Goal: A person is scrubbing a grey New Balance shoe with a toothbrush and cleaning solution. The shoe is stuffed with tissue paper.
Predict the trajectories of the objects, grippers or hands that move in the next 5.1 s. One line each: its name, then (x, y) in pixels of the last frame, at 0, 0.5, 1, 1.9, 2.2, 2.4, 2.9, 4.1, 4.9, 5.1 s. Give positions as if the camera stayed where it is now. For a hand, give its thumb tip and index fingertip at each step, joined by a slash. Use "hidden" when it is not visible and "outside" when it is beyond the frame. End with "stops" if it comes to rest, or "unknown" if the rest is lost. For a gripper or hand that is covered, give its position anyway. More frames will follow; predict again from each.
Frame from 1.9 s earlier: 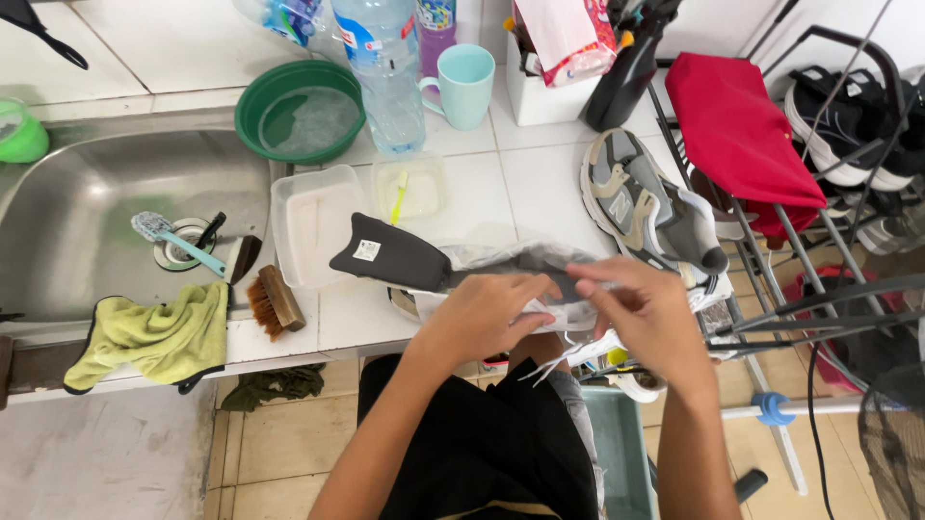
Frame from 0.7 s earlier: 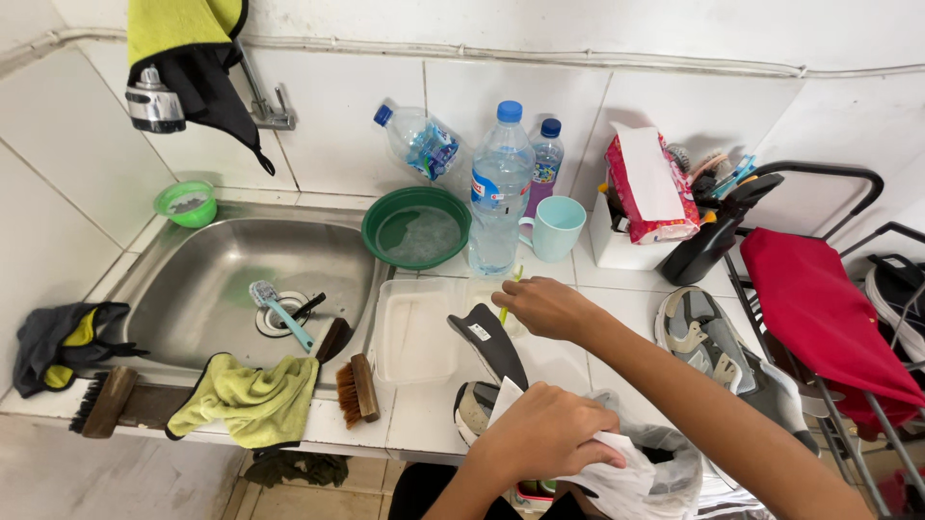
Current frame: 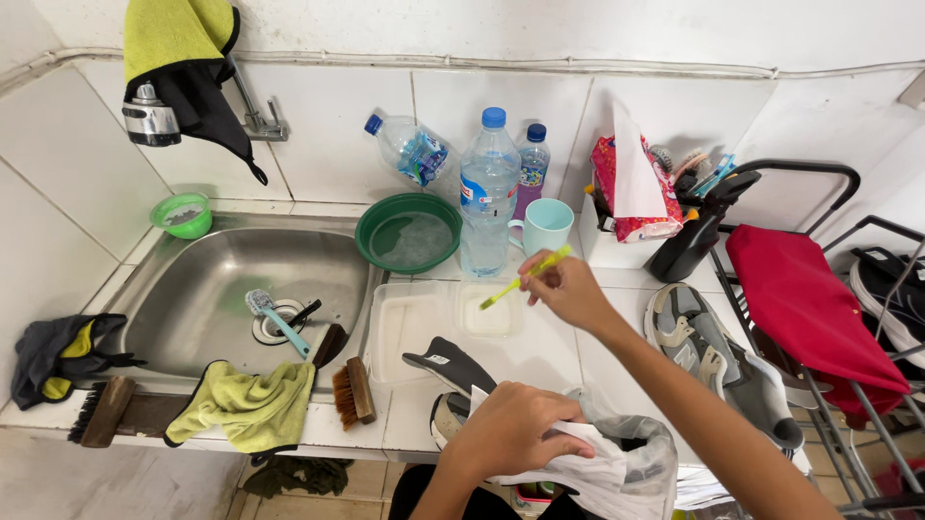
yellow-green toothbrush: (525, 277) (522, 303) (527, 311) (527, 311) (527, 311) (527, 311) (522, 315) (579, 303) (665, 420) (671, 433)
grey sneaker lined with tissue paper: (561, 445) (557, 433) (556, 446) (556, 441) (557, 445) (556, 444) (556, 427) (570, 419) stops
left hand: (593, 452)/(567, 435) (601, 424)/(575, 415) (604, 444)/(588, 425) (595, 455)/(574, 440) (597, 464)/(573, 446) (592, 459)/(575, 442) (596, 422)/(578, 406) (616, 405)/(597, 403) (614, 399)/(587, 398) (613, 403)/(588, 402)
right hand: (523, 278)/(523, 284) (551, 297)/(551, 302) (442, 381)/(462, 341) (524, 388)/(523, 343) (549, 367)/(548, 364) (545, 332)/(539, 297) (534, 317)/(522, 313) (593, 312)/(585, 298) (688, 433)/(684, 414) (695, 449)/(689, 427)

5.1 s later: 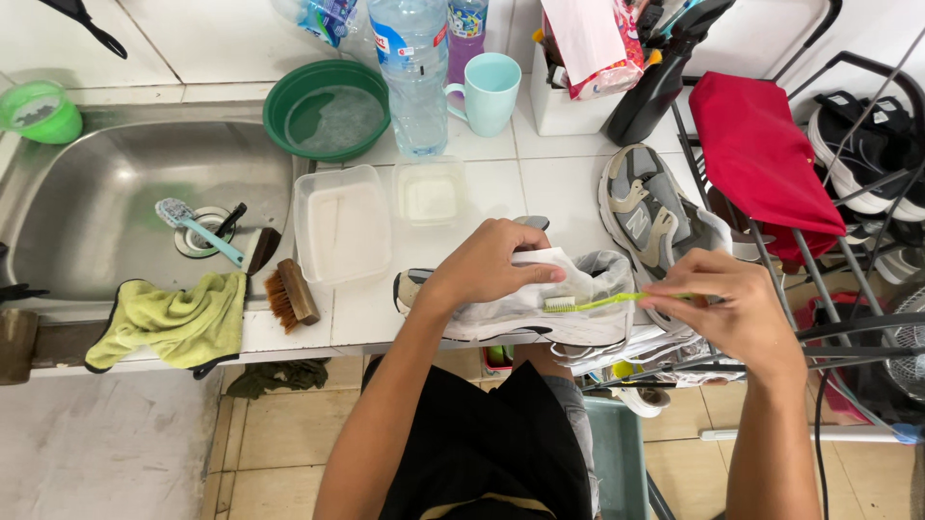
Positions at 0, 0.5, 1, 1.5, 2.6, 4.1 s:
yellow-green toothbrush: (622, 298) (626, 315) (651, 322) (698, 248) (627, 370) (626, 378)
grey sneaker lined with tissue paper: (516, 298) (516, 300) (515, 305) (504, 286) (502, 314) (514, 316)
left hand: (565, 275)/(540, 277) (564, 278)/(541, 281) (561, 288)/(541, 289) (536, 263)/(510, 256) (553, 342)/(544, 354) (529, 352)/(525, 324)
right hand: (646, 310)/(642, 290) (644, 325)/(639, 312) (666, 329)/(666, 320) (740, 252)/(726, 272) (661, 403)/(648, 378) (642, 411)/(637, 386)

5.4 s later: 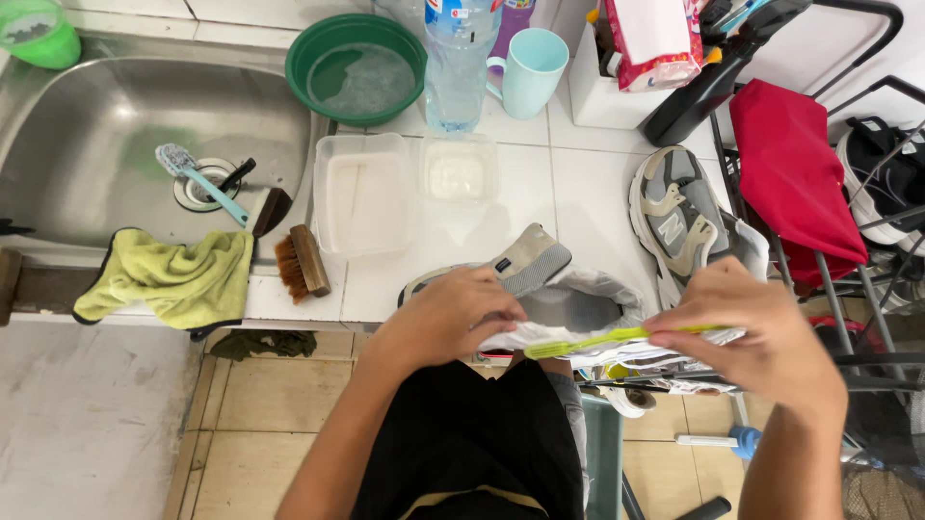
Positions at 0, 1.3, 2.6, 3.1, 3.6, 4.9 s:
yellow-green toothbrush: (624, 335) (651, 272) (679, 338) (643, 398) (655, 392) (669, 332)
left hand: (516, 325)/(521, 324) (558, 350)/(560, 335) (585, 341)/(580, 343) (565, 358)/(565, 352) (573, 356)/(573, 345) (602, 342)/(588, 344)
right hand: (653, 347)/(645, 331) (658, 311)/(671, 314) (695, 374)/(693, 347) (654, 431)/(653, 407) (673, 430)/(669, 408) (694, 342)/(732, 366)

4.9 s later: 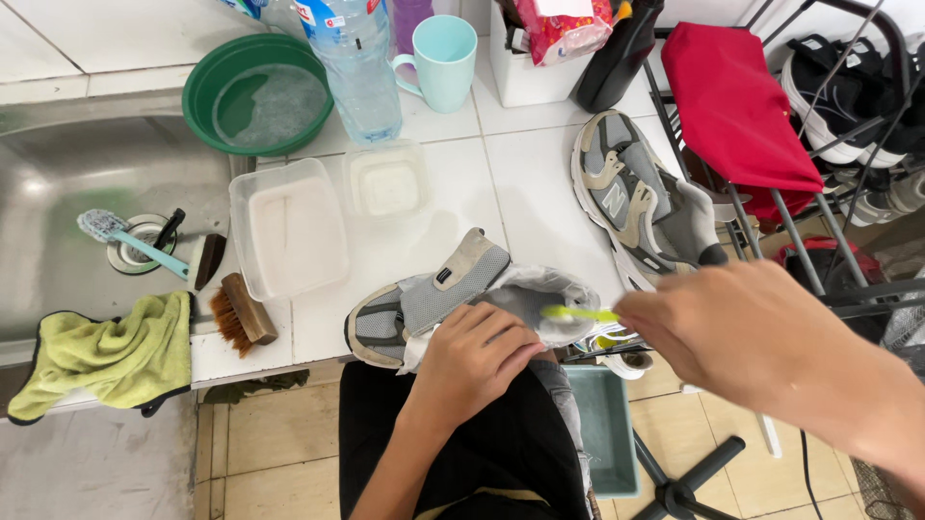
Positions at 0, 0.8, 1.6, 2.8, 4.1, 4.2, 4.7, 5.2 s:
yellow-green toothbrush: (607, 315) (572, 298) (619, 379) (542, 185) (620, 321) (624, 314) (420, 173) (537, 288)
grey sneaker lined with tissue paper: (471, 312) (471, 315) (479, 311) (476, 287) (465, 313) (461, 313) (471, 309) (498, 290)
left hand: (542, 339)/(528, 343) (539, 338)/(531, 339) (539, 333)/(531, 336) (498, 262)/(477, 268) (477, 332)/(471, 322) (480, 336)/(476, 327) (428, 358)/(369, 303) (459, 348)/(409, 298)
right hand: (632, 321)/(673, 339) (612, 292)/(620, 297) (641, 431)/(636, 392) (573, 183)/(558, 184) (638, 330)/(635, 324) (642, 327)/(636, 322) (443, 172)/(439, 165) (560, 293)/(559, 286)

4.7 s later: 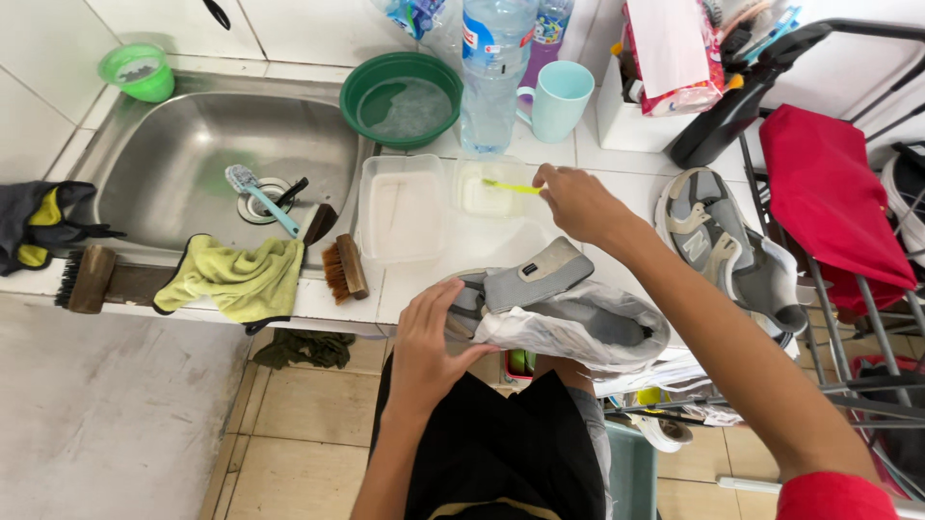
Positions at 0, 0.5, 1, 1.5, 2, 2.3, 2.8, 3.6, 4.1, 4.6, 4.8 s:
yellow-green toothbrush: (523, 189) (620, 302) (601, 319) (562, 227) (583, 239) (620, 310) (563, 326) (559, 324) (526, 196) (616, 298) (596, 313)
grey sneaker lined with tissue paper: (549, 312) (577, 301) stops
left hand: (500, 348)/(462, 285) (529, 347)/(495, 290) (488, 318)/(489, 301) (480, 309)/(486, 296) (476, 313)/(487, 298) (473, 312)/(484, 299) (473, 311)/(485, 297) (473, 309)/(484, 291) (472, 305)/(483, 292) (473, 312)/(482, 297) (471, 315)/(481, 298)
right hand: (544, 192)/(541, 186) (641, 311)/(642, 305) (615, 324)/(617, 315) (591, 237)/(582, 227) (602, 244)/(599, 240) (647, 324)/(642, 314) (585, 328)/(587, 319) (581, 329)/(584, 318) (547, 193)/(537, 191) (640, 310)/(635, 296) (625, 324)/(620, 311)

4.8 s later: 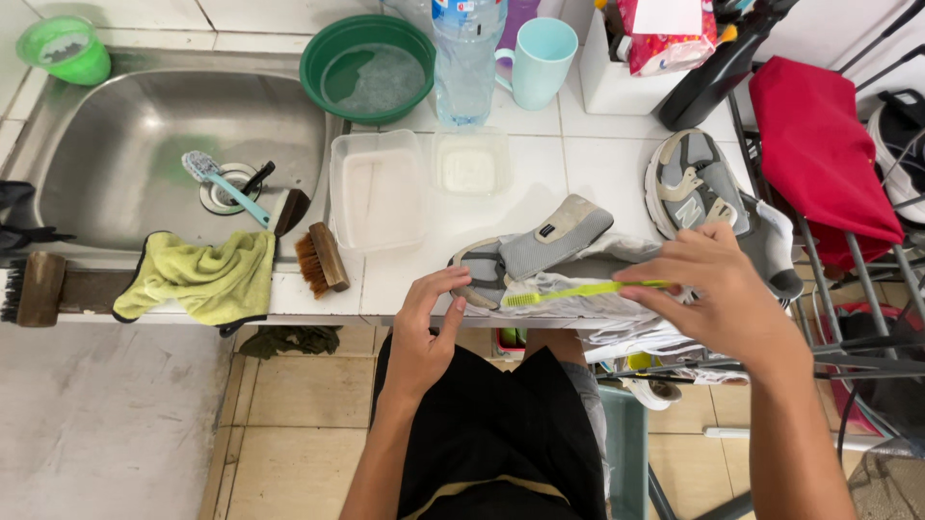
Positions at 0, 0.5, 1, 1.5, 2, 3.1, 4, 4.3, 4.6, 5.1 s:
yellow-green toothbrush: (593, 289) (569, 318) (611, 342) (683, 307) (663, 302) (612, 274) (684, 321) (698, 313) (697, 311) (699, 320)
grey sneaker lined with tissue paper: (567, 276) (569, 274) (584, 272) (587, 270) (590, 269) (574, 274) stops
left hand: (461, 299)/(470, 280) (461, 300)/(465, 288) (556, 306)/(572, 287) (618, 285)/(608, 292) (605, 268)/(613, 243) (509, 278)/(520, 264) (628, 324)/(629, 298) (626, 310)/(618, 308) (629, 311)/(619, 299) (613, 297)/(613, 275)
right hand: (623, 299)/(617, 286) (590, 315)/(583, 312) (637, 337)/(650, 342) (717, 309)/(709, 297) (681, 290)/(700, 293) (651, 282)/(639, 275) (721, 333)/(707, 342) (732, 336)/(728, 335) (728, 330)/(725, 328) (730, 339)/(727, 334)

